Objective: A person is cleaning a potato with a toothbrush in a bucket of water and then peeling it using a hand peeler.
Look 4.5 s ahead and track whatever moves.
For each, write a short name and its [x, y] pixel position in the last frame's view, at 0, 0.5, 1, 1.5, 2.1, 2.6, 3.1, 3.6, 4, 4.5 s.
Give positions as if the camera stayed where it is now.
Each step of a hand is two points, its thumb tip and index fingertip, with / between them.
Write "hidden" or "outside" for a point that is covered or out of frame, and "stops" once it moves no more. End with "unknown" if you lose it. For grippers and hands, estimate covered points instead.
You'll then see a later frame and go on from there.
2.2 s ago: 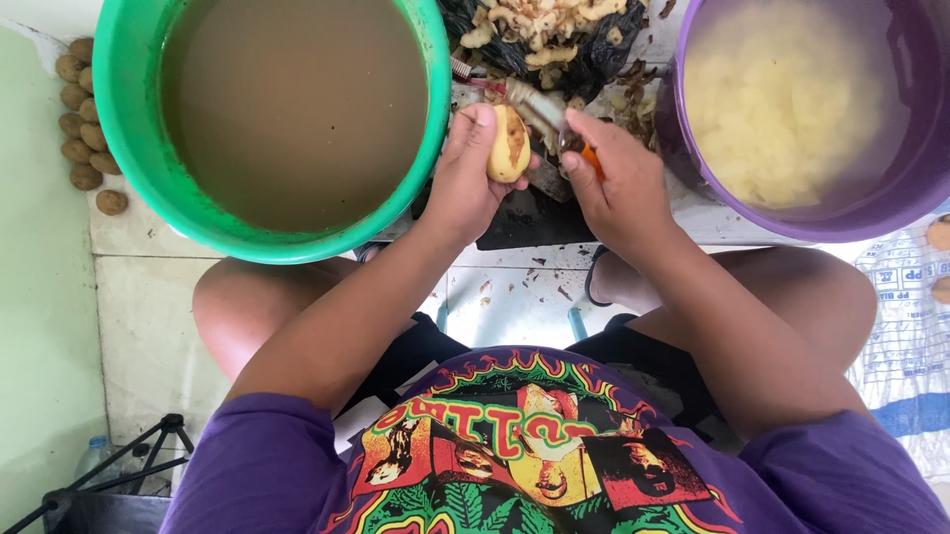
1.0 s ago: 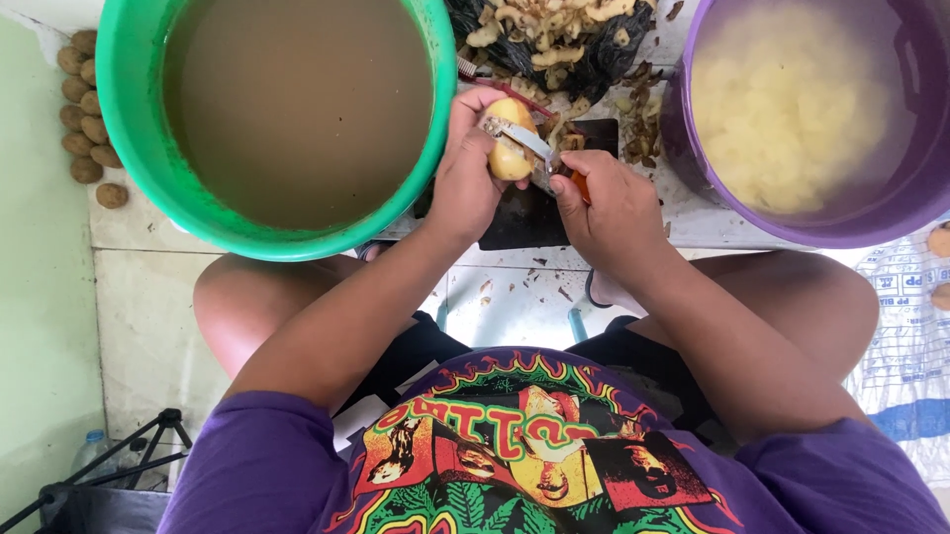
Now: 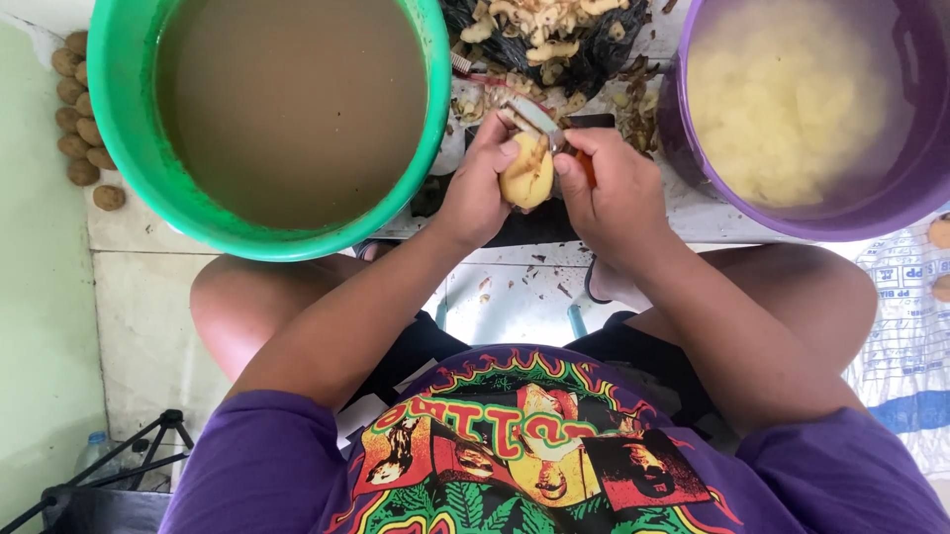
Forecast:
potato: [525, 169] [518, 143] [519, 136] [501, 114] [504, 126] [536, 163] [503, 131] [504, 125] [515, 137] [528, 149]
metal peeler with orange handle: [557, 138] [607, 116] [569, 136] [554, 153] [552, 154] [561, 130] [595, 118] [560, 143] [556, 143] [579, 106]
left hand: [512, 145]/[528, 121] [527, 144]/[525, 107] [510, 141]/[512, 103] [475, 100]/[490, 81] [481, 112]/[491, 93] [510, 150]/[520, 128] [521, 151]/[505, 97] [526, 146]/[509, 75] [535, 163]/[529, 82] [541, 178]/[536, 98]
right hand: [562, 155]/[573, 135] [593, 133]/[610, 134] [581, 157]/[578, 145] [566, 173]/[572, 151] [561, 176]/[565, 152] [579, 145]/[574, 134] [568, 146]/[606, 136] [567, 162]/[570, 138] [562, 163]/[567, 137] [585, 134]/[601, 93]

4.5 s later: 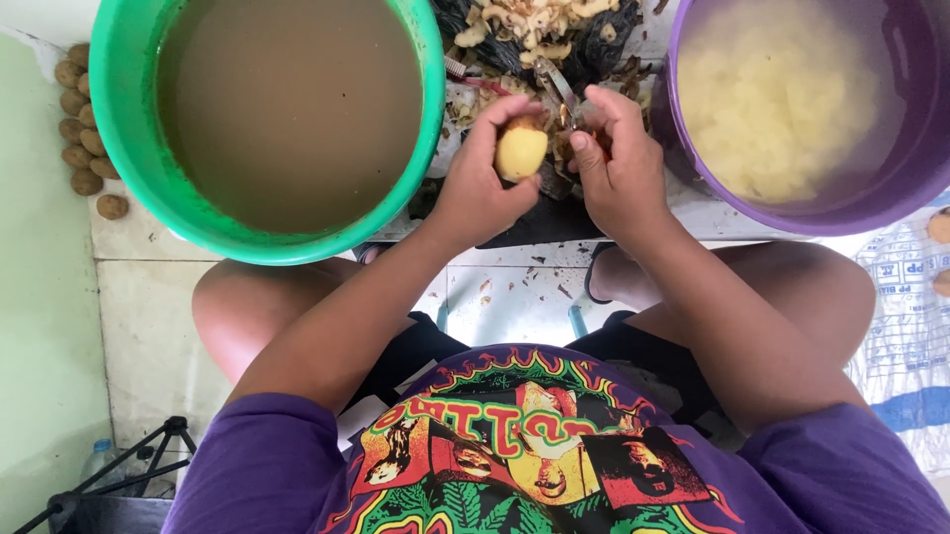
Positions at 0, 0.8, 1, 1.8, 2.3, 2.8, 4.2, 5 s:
potato: [521, 150] [499, 133] [505, 136] [507, 129] [479, 115] [481, 124] [480, 131] [471, 188]
metal peeler with orange handle: [570, 107] [572, 121] [576, 133] [585, 111] [532, 153] [529, 149] [525, 153] [507, 215]
left hand: [535, 178]/[528, 100] [480, 130]/[492, 93] [504, 142]/[507, 91] [497, 125]/[487, 92] [445, 95]/[449, 84] [457, 105]/[457, 88] [462, 110]/[469, 91] [441, 155]/[478, 148]
right hand: [577, 134]/[592, 93] [569, 147]/[585, 99] [562, 153]/[585, 105] [572, 145]/[590, 115] [542, 175]/[542, 143] [539, 173]/[538, 138] [541, 181]/[536, 142] [524, 232]/[528, 207]

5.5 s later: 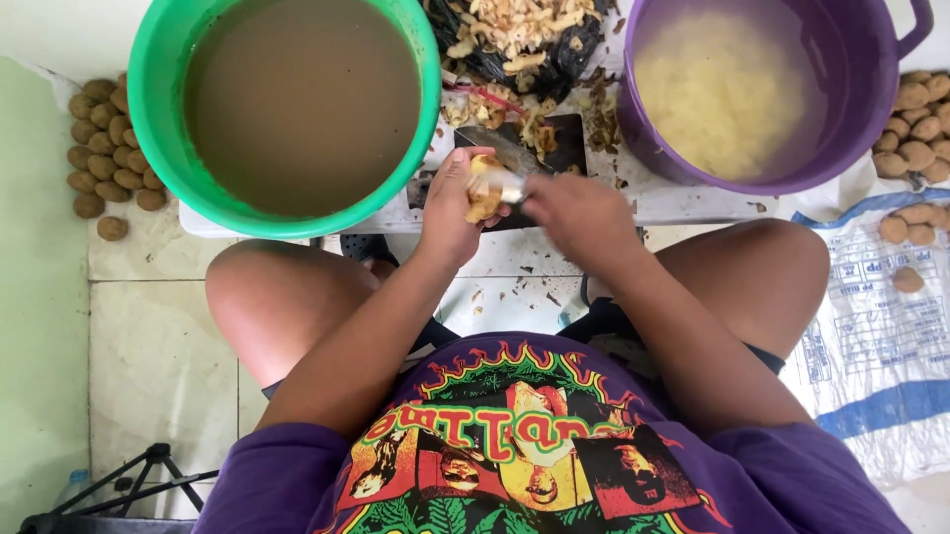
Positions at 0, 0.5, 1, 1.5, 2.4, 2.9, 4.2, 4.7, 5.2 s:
potato: [482, 188] [482, 185] [475, 185] [485, 195] [487, 198] [473, 184] [484, 230] [492, 240] [495, 242]
metal peeler with orange handle: [514, 188] [585, 144] [521, 188] [512, 209] [586, 150] [570, 188] [580, 175] stops
knife with wooden handle: [525, 160] [525, 160] [525, 160] [525, 160] [525, 160] [544, 172] [544, 149] stops
left hand: [458, 156]/[488, 154] [453, 156]/[481, 154] [450, 153]/[473, 150] [459, 155]/[482, 168] [461, 155]/[484, 168] [444, 146]/[466, 158] [490, 205]/[482, 219] [503, 216]/[500, 181] [505, 213]/[506, 202]
right hand: [524, 203]/[528, 185] [573, 149]/[596, 164] [525, 198]/[533, 179] [517, 222]/[523, 198] [562, 151]/[605, 177] [576, 209]/[583, 185] [582, 204]/[597, 179] stops

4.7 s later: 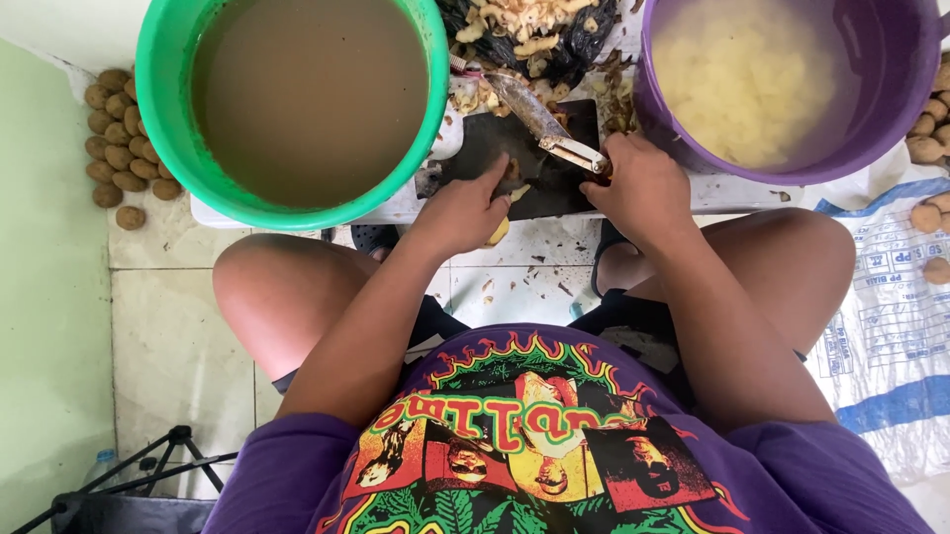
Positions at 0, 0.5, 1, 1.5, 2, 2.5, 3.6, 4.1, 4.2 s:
potato: [496, 227] [500, 229] [496, 234] [491, 219] [484, 185] [487, 175] [484, 158] stops
metal peeler with orange handle: [588, 159] [588, 158] [590, 166] [600, 172] [615, 173] [572, 172] [520, 181] [517, 173] [517, 173]
knife with wooden handle: [552, 131] [551, 129] [547, 140] [561, 150] [566, 157] [546, 156] stops
left hand: [507, 202]/[504, 165] [509, 199]/[511, 188] [508, 204]/[506, 204] [509, 194]/[513, 203] [484, 141]/[496, 158] [478, 140]/[490, 147] [460, 140]/[472, 127] stops
right hand: [591, 186]/[609, 160] [588, 184]/[607, 162] [589, 192]/[606, 168] [614, 207]/[630, 181] [640, 203]/[645, 179] [584, 193]/[593, 170] [529, 196]/[541, 175] stops

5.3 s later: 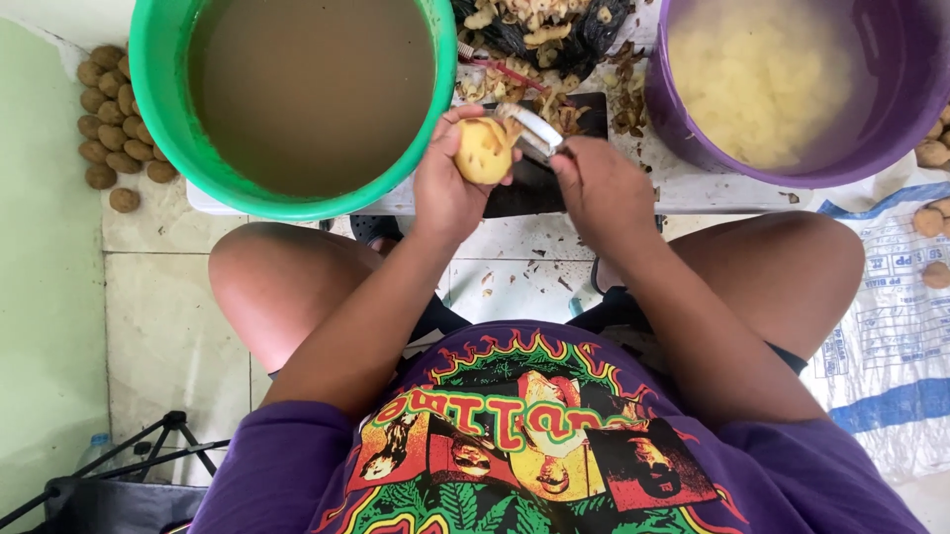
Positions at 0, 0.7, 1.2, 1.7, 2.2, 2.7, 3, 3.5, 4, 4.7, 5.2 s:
potato: [482, 150] [494, 159] [488, 150] [491, 152] [509, 174] [501, 155] [491, 144] [494, 152] [497, 153] stops
metal peeler with orange handle: [546, 139] [584, 144] [546, 151] [526, 175] [589, 109] [586, 118] [557, 145] [552, 148] [552, 148] [536, 156] [595, 126]
left hand: [456, 132]/[476, 113] [483, 143]/[478, 130] [466, 132]/[476, 115] [463, 128]/[490, 115] [489, 146]/[517, 136] [479, 144]/[500, 118] [469, 132]/[480, 106] [482, 160]/[488, 113] [491, 182]/[488, 114] [513, 189]/[508, 116] [504, 195]/[506, 120]
right hand: [556, 156]/[562, 167] [564, 144]/[611, 172] [559, 164]/[563, 151] [537, 190]/[545, 169] [598, 127]/[599, 125] [583, 142]/[605, 133] [560, 160]/[565, 136] [556, 163]/[561, 140] [557, 164]/[561, 139] [548, 174]/[550, 148] [578, 136]/[608, 141]

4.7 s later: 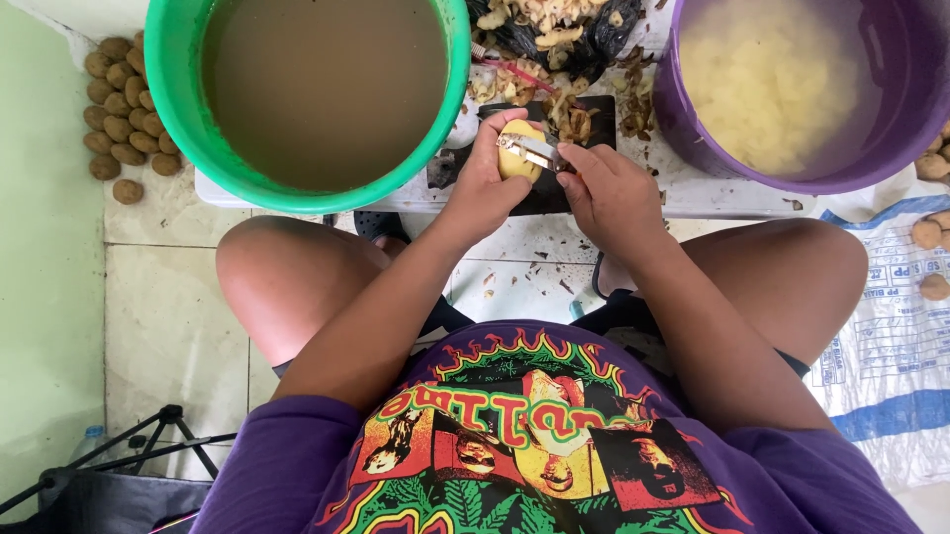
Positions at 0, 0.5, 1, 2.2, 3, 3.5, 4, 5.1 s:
metal peeler with orange handle: [549, 157] [608, 130] [593, 129] [613, 135] [526, 182] [527, 183] [586, 119] [626, 125]
left hand: [524, 189]/[523, 117] [516, 194]/[521, 121] [496, 152]/[511, 117] [494, 150]/[510, 126] [476, 139]/[496, 119] [482, 141]/[491, 127] [480, 139]/[493, 124] [501, 145]/[501, 119]
right hand: [561, 175]/[564, 150] [591, 138]/[620, 145] [595, 147]/[606, 139] [603, 131]/[625, 154] [537, 193]/[536, 170] [538, 196]/[540, 175] [587, 153]/[593, 135] [613, 139]/[628, 102]

